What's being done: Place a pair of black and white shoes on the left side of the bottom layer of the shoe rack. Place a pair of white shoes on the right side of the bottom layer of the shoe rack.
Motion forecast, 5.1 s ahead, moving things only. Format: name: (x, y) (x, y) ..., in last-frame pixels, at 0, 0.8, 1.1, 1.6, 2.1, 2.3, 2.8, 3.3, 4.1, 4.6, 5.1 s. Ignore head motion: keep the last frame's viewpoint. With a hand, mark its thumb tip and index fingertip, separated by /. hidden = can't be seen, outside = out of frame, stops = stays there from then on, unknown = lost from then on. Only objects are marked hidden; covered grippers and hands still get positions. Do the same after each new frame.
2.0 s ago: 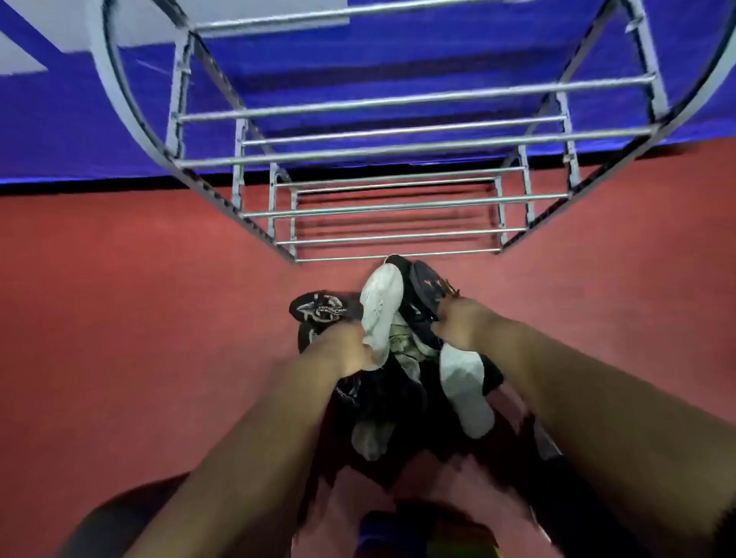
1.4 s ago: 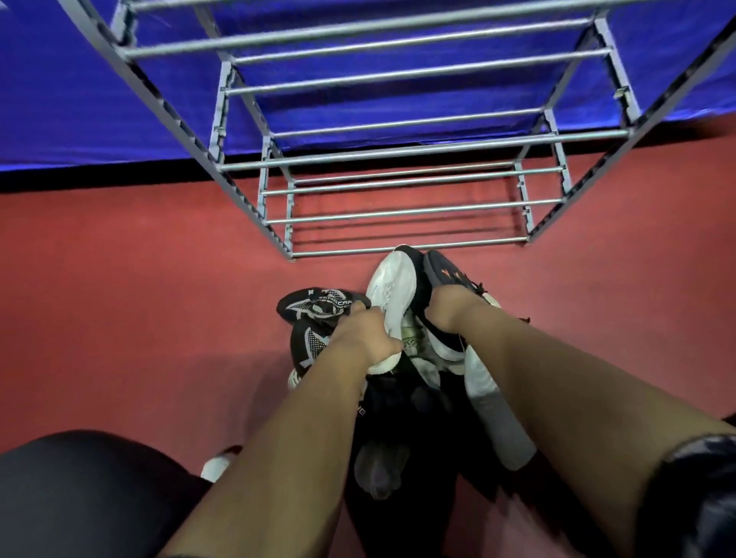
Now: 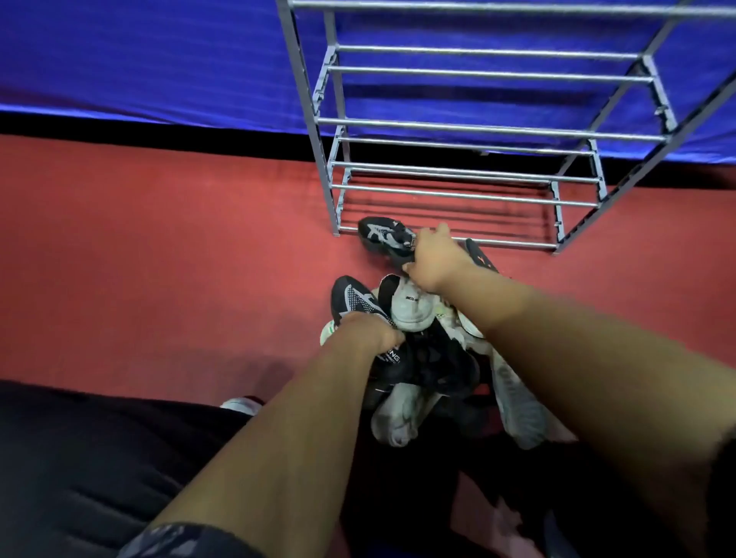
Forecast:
black and white sneaker: (362, 313) (361, 251) (361, 212) (367, 189) (365, 193) (367, 185) (367, 188) (365, 196) stops
black and white sneaker: (397, 240) (447, 240) (424, 212) (406, 191) (404, 197) (405, 193) (404, 194) stops
white sneaker with black lettering: (413, 304) (413, 304) (413, 304) (413, 304) (413, 304) (413, 304) (413, 304) (413, 304) (427, 291) (425, 300) (420, 300)
white sneaker with black lettering: (517, 399) (517, 399) (517, 399) (517, 399) (517, 399) (517, 399) (517, 399) (517, 399) (517, 387) (488, 312) (461, 291)
left hand: (400, 331)/(372, 332) (383, 278)/(372, 277) (386, 236)/(355, 234) (379, 219)/(361, 218) (374, 221)/(354, 205) (370, 219)/(355, 207) (373, 215)/(347, 198) (386, 229)/(370, 224) (445, 324)/(408, 293) (448, 335)/(403, 300) (433, 333)/(401, 305)
right hand: (410, 267)/(425, 247) (446, 249)/(466, 249) (415, 225)/(428, 222) (390, 210)/(409, 223) (396, 221)/(407, 225) (398, 218)/(410, 220) (405, 218)/(414, 224) (447, 234)/(441, 223) (508, 335)/(516, 322) (502, 248)/(509, 279) (465, 341)/(491, 310)

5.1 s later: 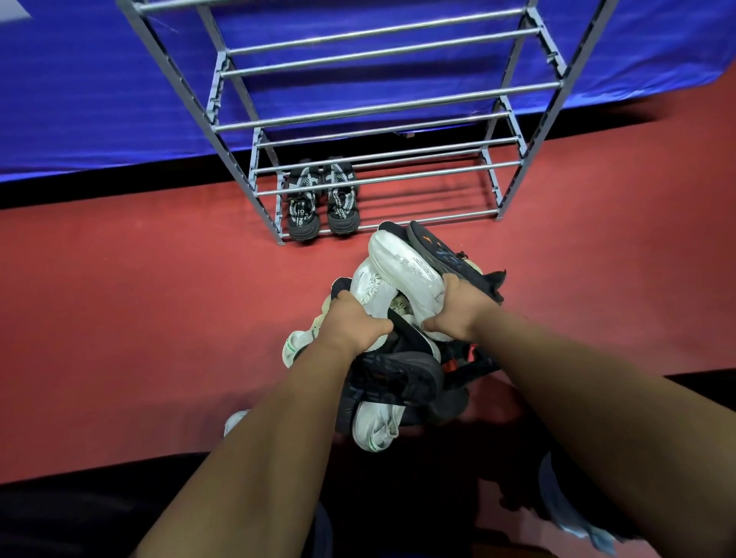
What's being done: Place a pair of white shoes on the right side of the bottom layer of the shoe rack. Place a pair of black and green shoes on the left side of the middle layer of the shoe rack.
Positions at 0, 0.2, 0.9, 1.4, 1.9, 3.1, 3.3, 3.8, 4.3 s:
white sneaker with black lettering: (371, 295) (368, 279) (377, 275) (391, 222) (424, 175) (432, 180) stops
white sneaker with black lettering: (412, 276) (412, 255) (435, 262) (458, 212) (468, 172) (466, 171) (469, 170) (470, 177) (470, 177)
black and orange sneaker: (454, 262) (454, 262) (454, 262) (454, 262) (454, 262) (454, 262) (454, 262) (446, 282) (462, 261)
left hand: (388, 325)/(352, 304) (384, 320)/(350, 289) (396, 316)/(361, 288) (407, 246)/(384, 231) (438, 194)/(417, 200) (453, 214)/(443, 210) (427, 226)/(422, 216) (419, 268)/(394, 265) (369, 285)/(343, 274)
right hand: (423, 325)/(443, 288) (440, 303)/(453, 270) (435, 307)/(470, 277) (447, 236)/(473, 240) (466, 199)/(485, 195) (467, 196)/(485, 190) (476, 207)/(486, 190) (442, 266)/(466, 267) (467, 287)/(497, 262)

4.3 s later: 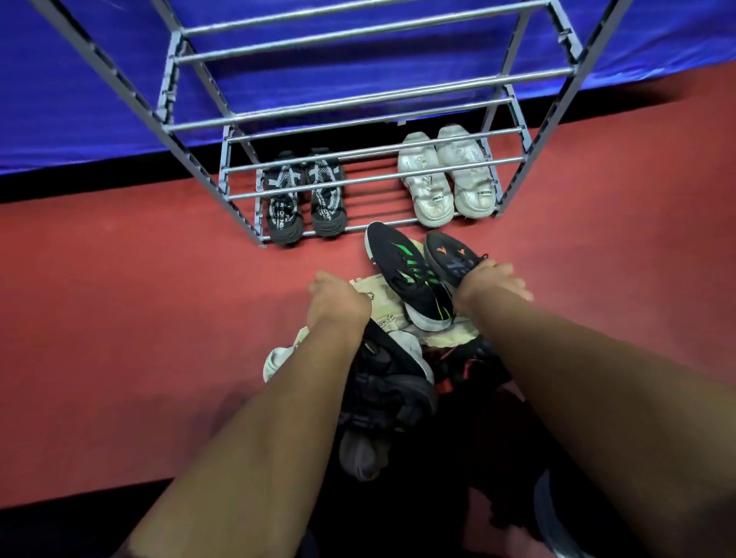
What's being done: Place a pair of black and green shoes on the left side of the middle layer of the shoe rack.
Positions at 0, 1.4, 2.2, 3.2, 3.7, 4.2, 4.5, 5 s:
black and green sneaker: (377, 343) (362, 317) (360, 287) (332, 324) (323, 324) (243, 204) (243, 161) (243, 130)
black and green sneaker: (409, 276) (402, 283) (413, 274) (420, 288) (416, 276) (349, 178) (336, 151) (311, 120)
black and orange sneaker: (458, 263) (456, 285) stops
left hand: (355, 300)/(326, 287) (397, 319)/(324, 324) (375, 294)/(349, 282) (358, 347)/(302, 343) (355, 358)/(315, 350) (277, 234)/(221, 232) (270, 189)/(200, 188) (266, 152)/(218, 166)
right hand: (463, 301)/(496, 272) (406, 313)/(433, 282) (421, 291)/(436, 287) (410, 334)/(457, 296) (419, 310)/(451, 279) (366, 216)/(394, 219) (336, 193)/(362, 197) (305, 161)/(338, 148)

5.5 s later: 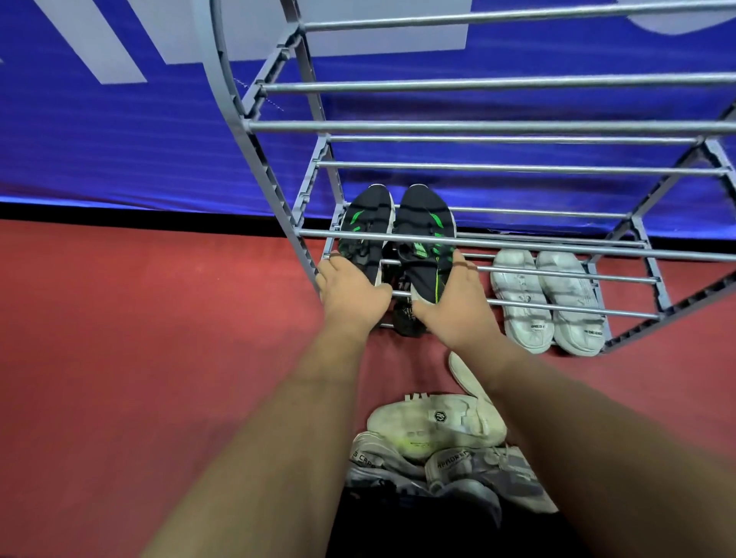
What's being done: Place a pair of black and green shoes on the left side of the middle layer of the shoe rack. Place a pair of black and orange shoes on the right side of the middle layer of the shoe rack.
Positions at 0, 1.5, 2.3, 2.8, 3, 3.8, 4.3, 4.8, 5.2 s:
black and orange sneaker: (414, 518) (414, 518) (407, 511) (443, 424) (443, 430) (441, 413) (490, 394) (514, 328) (522, 264)
black and orange sneaker: (567, 444) (567, 444) (567, 444) (567, 444) (567, 444) (558, 426) (580, 428) (671, 326) (627, 264)
left hand: (384, 284)/(344, 268) (384, 491)/(374, 477) (386, 478)/(350, 494) (439, 457)/(443, 452) (429, 463)/(434, 458) (475, 504)/(418, 447) (527, 477)/(463, 427) (566, 415)/(473, 370) (583, 329)/(514, 316)
right hand: (415, 302)/(459, 255) (440, 489)/(458, 481) (449, 512)/(461, 498) (475, 464)/(489, 478) (498, 473)/(486, 471) (560, 500)/(592, 471) (578, 456)/(601, 473) (681, 378)/(721, 387) (619, 314)/(668, 306)

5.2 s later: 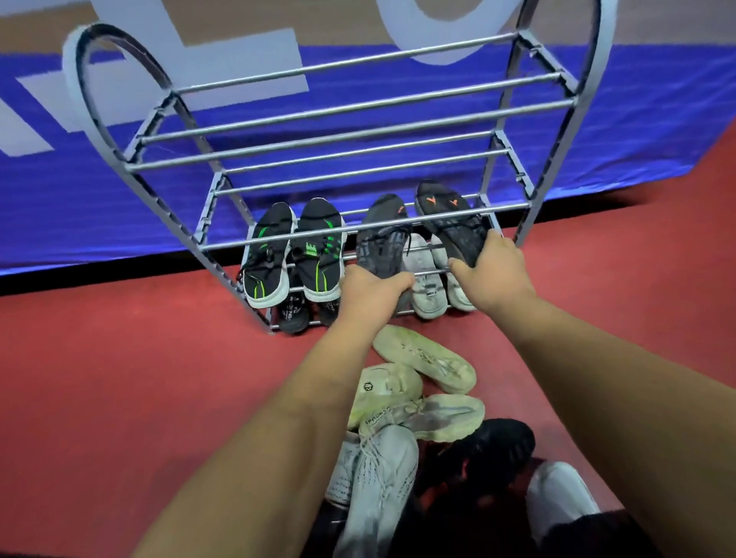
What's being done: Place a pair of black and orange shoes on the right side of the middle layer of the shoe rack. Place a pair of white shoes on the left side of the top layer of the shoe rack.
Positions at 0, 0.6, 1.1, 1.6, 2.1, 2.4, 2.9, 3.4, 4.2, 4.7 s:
black and orange sneaker: (383, 239) (404, 216) (414, 229) (420, 231) (424, 226) stops
black and orange sneaker: (453, 224) (458, 205) (462, 220) (464, 221) (471, 223) stops
white sneaker with green accents: (343, 469) (343, 469) (343, 469) (343, 469) (343, 469) (343, 469) (343, 469) (316, 459) (266, 383) (299, 411)
white sneaker with green accents: (379, 492) (379, 492) (379, 492) (379, 492) (379, 492) (379, 492) (380, 477) (382, 417) (377, 402) (380, 397)
left hand: (418, 272)/(385, 279) (432, 240)/(393, 243) (437, 278)/(399, 251) (439, 274)/(402, 242) (388, 292)/(394, 287) (364, 398)/(361, 405) (305, 453)/(306, 426) (285, 451)/(283, 440) (228, 388)/(226, 416) (296, 461)/(290, 453)
right hand: (451, 260)/(486, 249) (454, 233)/(482, 242) (455, 260)/(487, 235) (466, 261)/(490, 245) (450, 326)/(491, 307) (405, 404)/(416, 394) (389, 418)/(385, 419) (396, 382)/(409, 365) (335, 444)/(380, 378) (346, 477)/(382, 396)

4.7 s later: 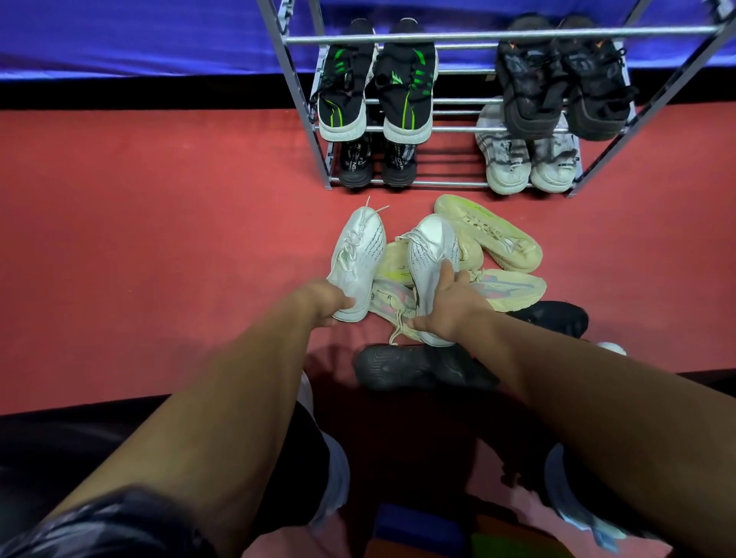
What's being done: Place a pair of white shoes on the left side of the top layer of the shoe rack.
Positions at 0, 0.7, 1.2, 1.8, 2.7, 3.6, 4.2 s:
white sneaker with green accents: (357, 262) (397, 255) (397, 244) (401, 241) (387, 151) outside outside
white sneaker with green accents: (434, 267) (447, 238) (447, 267) (451, 246) (469, 130) outside outside
left hand: (355, 302)/(346, 296) (398, 297)/(390, 290) (376, 257)/(383, 269) (415, 290)/(367, 262) (375, 199)/(349, 210) outside (361, 5)/outside
right hand: (405, 320)/(450, 256) (431, 269)/(464, 244) (417, 248)/(427, 237) (413, 289)/(455, 256) (491, 177)/(495, 169) outside outside

